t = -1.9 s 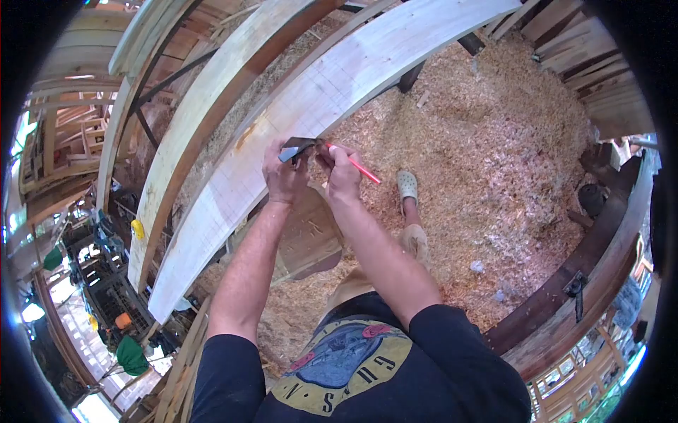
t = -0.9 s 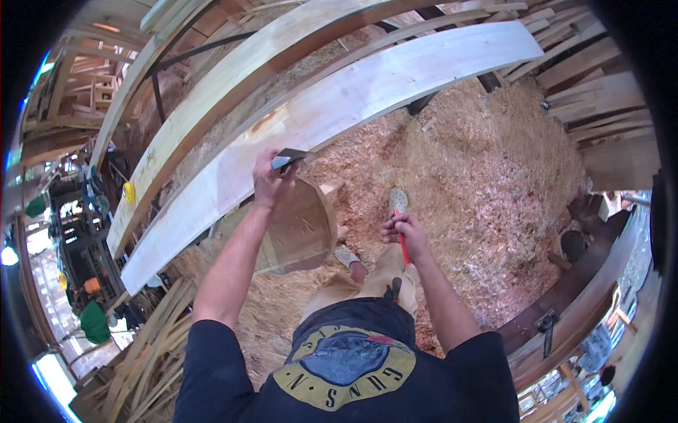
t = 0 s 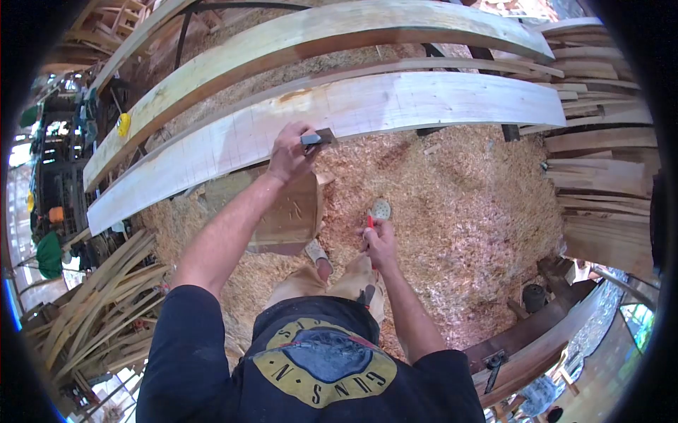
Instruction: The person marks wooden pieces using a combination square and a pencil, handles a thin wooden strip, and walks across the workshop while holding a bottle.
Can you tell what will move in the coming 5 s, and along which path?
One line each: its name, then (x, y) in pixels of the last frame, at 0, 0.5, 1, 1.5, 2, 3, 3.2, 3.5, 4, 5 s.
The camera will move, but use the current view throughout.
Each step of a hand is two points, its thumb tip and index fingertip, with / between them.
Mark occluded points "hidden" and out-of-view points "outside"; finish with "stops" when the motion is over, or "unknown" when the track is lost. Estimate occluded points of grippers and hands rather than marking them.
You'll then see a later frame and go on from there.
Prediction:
metal combination square: (317, 139) (317, 137) (317, 138) (316, 139) (317, 138) (301, 144) stops
red pencil: (371, 227) (351, 171) (344, 154) (344, 161) (345, 157) (400, 220) (397, 216) (384, 222) (367, 210) (333, 157)
left hand: (323, 146)/(320, 138) (325, 146)/(320, 138) (326, 145)/(318, 137) (324, 145)/(318, 138) (324, 144)/(321, 137) (311, 146)/(305, 142) stops
right hand: (367, 228)/(370, 221) (350, 175)/(349, 169) (343, 158)/(346, 148) (344, 164)/(345, 154) (343, 157)/(344, 156) (400, 223)/(400, 216) (394, 217)/(396, 211) (380, 221)/(381, 217) (365, 214)/(368, 208) (333, 161)/(335, 152)

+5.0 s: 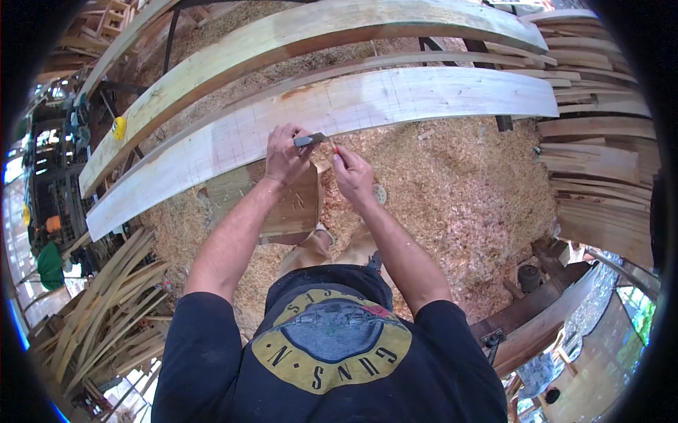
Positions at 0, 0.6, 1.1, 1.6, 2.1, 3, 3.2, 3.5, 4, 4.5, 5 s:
metal combination square: (308, 140) (308, 140) (308, 140) (309, 139) (287, 149) stops
red pencil: (336, 151) (336, 151) (335, 152) (351, 175) (356, 194) (347, 187) (337, 179) (318, 158) (314, 153) (320, 153) (329, 190)
left hand: (317, 144)/(310, 138) (316, 144)/(311, 138) (314, 144)/(311, 139) (316, 145)/(311, 138) (296, 152)/(290, 148) stops
right hand: (336, 156)/(337, 146) (335, 156)/(335, 148) (332, 154)/(335, 154) (350, 179)/(351, 171) (354, 198)/(356, 193) (345, 191)/(346, 186) (336, 184)/(337, 178) (317, 162)/(317, 157) (314, 156)/(313, 152) (314, 153)/(310, 156) (311, 154)/(308, 155)

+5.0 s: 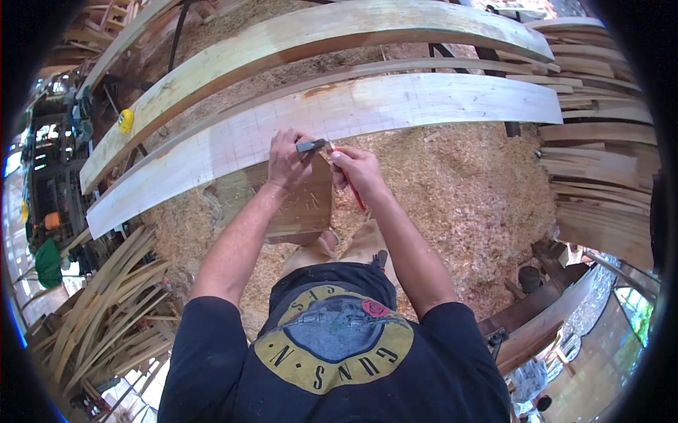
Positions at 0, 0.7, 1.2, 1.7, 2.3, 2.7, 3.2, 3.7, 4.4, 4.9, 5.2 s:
metal combination square: (310, 145) (298, 152) stops
red pencil: (353, 189) (369, 219) (367, 217) (353, 209) (325, 156) (326, 153) (331, 156) (352, 190) (350, 189) (349, 190) (358, 192)
left hand: (316, 148)/(313, 145) (304, 155)/(301, 150) stops
right hand: (336, 154)/(332, 154) (359, 194)/(355, 194) (357, 192)/(353, 191) (338, 181)/(335, 179) (324, 158)/(321, 153) (321, 156)/(319, 151) (324, 157)/(321, 160) (329, 162)/(330, 170) (328, 160)/(327, 168) (324, 158)/(324, 165) (334, 162)/(332, 162)

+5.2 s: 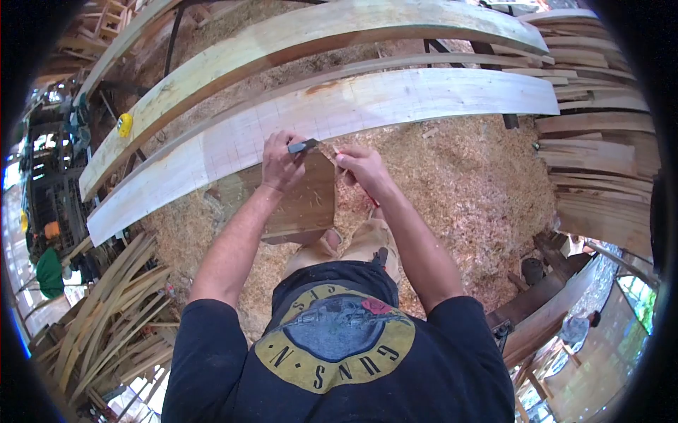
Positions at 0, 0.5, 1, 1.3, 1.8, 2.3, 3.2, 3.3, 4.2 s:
metal combination square: (303, 146) (285, 152) stops
red pencil: (362, 187) (365, 225) (366, 226) (367, 226) (361, 223) (338, 205) (330, 193) stops
left hand: (305, 149)/(305, 143) (290, 158)/(285, 153) stops
right hand: (338, 158)/(335, 157) (349, 204)/(345, 206) (350, 204)/(348, 204) (350, 204)/(347, 204) (343, 201)/(340, 200) (320, 180)/(318, 180) (308, 161)/(309, 169) stops

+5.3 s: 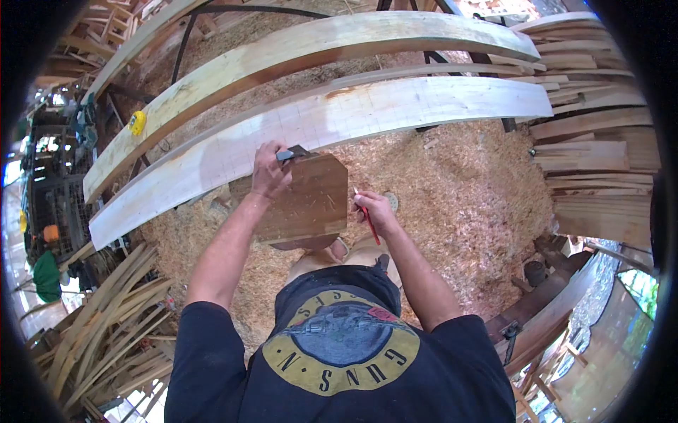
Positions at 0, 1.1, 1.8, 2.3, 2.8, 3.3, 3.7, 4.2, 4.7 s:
red pencil: (369, 220) (359, 216) (337, 198) (334, 194) (331, 197) (332, 199) (327, 193) (333, 197) (338, 190)
right hand: (357, 196)/(352, 195) (345, 193)/(341, 194) (319, 169)/(318, 173) (315, 166)/(315, 173) (312, 163)/(310, 167) (314, 166)/(311, 166) stops

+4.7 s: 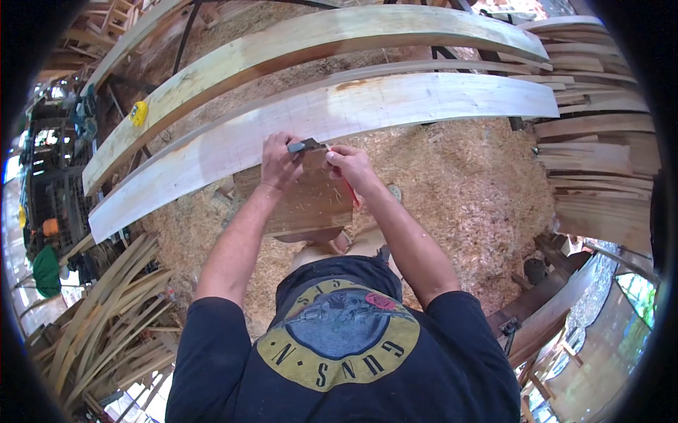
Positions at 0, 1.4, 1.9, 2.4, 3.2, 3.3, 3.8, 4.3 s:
metal combination square: (303, 145) (282, 152) stops
red pencil: (347, 184) (372, 221) (331, 198) (330, 191) (327, 189) (327, 190) (327, 189) (309, 158)
left hand: (305, 151)/(303, 145) (286, 159)/(281, 156) stops
right hand: (327, 155)/(323, 155) (359, 198)/(356, 197) (313, 172)/(311, 172) (307, 163)/(308, 169) (304, 161)/(303, 165) (303, 160)/(302, 165) (307, 163)/(304, 161) (304, 161)/(303, 159)

